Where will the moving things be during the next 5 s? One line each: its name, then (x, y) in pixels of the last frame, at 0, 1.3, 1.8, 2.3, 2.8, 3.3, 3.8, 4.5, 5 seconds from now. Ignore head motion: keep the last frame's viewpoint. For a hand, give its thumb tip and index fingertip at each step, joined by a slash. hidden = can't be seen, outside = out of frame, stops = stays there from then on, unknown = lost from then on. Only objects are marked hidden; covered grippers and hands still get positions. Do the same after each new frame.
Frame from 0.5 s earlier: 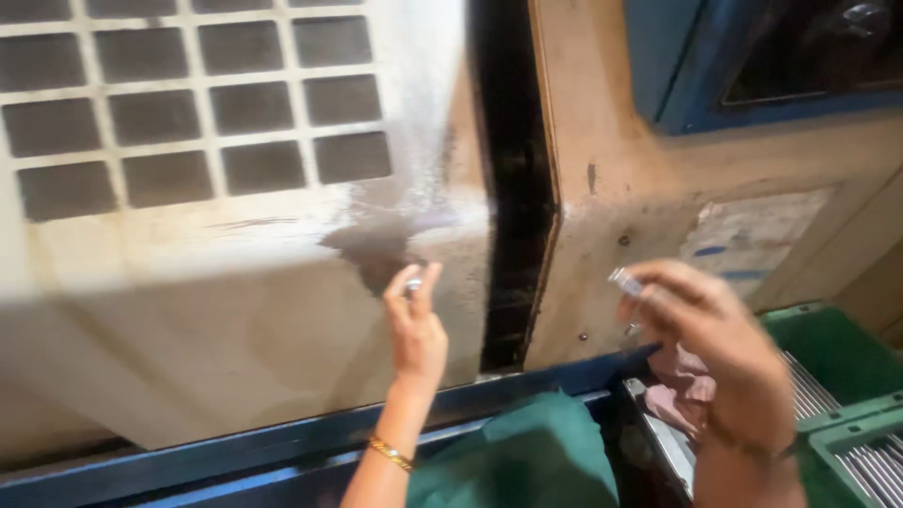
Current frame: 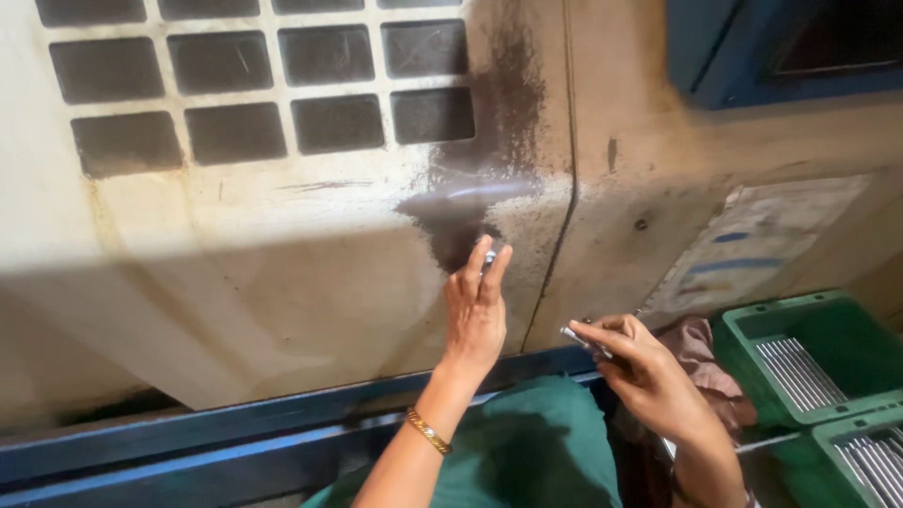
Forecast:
shiny steel rod: (586, 341) (482, 411) (482, 417) (494, 384) (490, 378) (486, 374) (466, 381) (448, 392) (438, 398)
left hand: (495, 289)/(506, 247) (479, 423)/(475, 405) (467, 428)/(464, 410) (381, 384)/(375, 363) (353, 382)/(366, 368) (338, 380)/(345, 373) (336, 396)/(346, 379) (397, 407)/(397, 401) (369, 405)/(368, 397)
right hand: (599, 369)/(577, 324) (512, 427)/(512, 391) (515, 415)/(506, 385) (525, 400)/(520, 368) (521, 391)/(516, 361) (517, 388)/(511, 356) (498, 392)/(494, 360) (660, 430)/(647, 404) (458, 410)/(447, 395)

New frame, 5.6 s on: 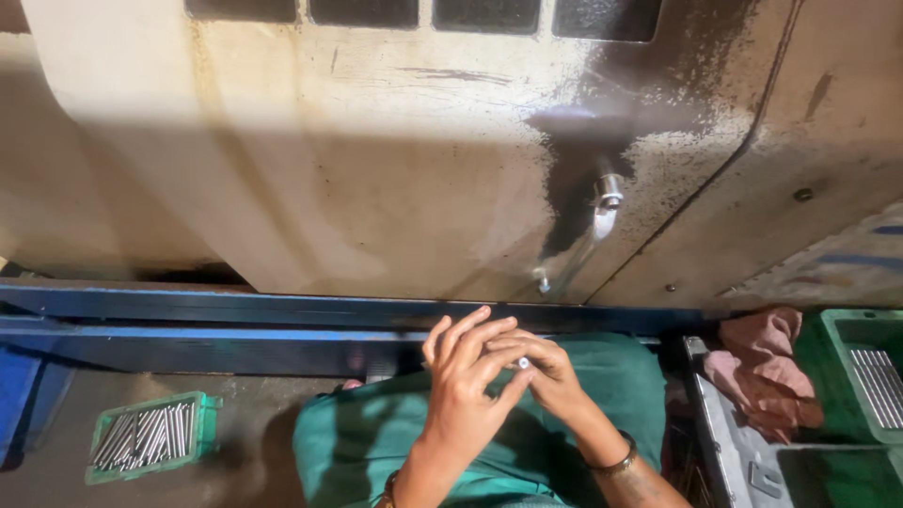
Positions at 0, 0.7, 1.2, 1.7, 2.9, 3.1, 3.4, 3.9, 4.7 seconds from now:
shiny steel rod: (523, 364) (516, 359) (504, 349) (548, 380) (843, 474) (838, 472) (837, 468) (815, 439) (618, 398)
small flat metal gauge: (765, 480) (765, 480) (765, 480) (765, 480) (765, 480) (766, 491) (768, 507) (723, 470) (618, 382)
left hand: (530, 374)/(522, 353) (521, 358)/(516, 353) (518, 357)/(507, 344) (537, 368)/(537, 356) (743, 502)/(739, 491) outside/(732, 488) (742, 491)/(742, 490) (768, 474)/(763, 473) (591, 350)/(596, 380)
right hand: (517, 365)/(496, 353) (508, 361)/(493, 354) (516, 364)/(503, 353) (563, 378)/(539, 396) (852, 496)/(826, 477) (848, 495)/(824, 480) (845, 489)/(821, 475) (824, 464)/(804, 449) (629, 415)/(622, 398)

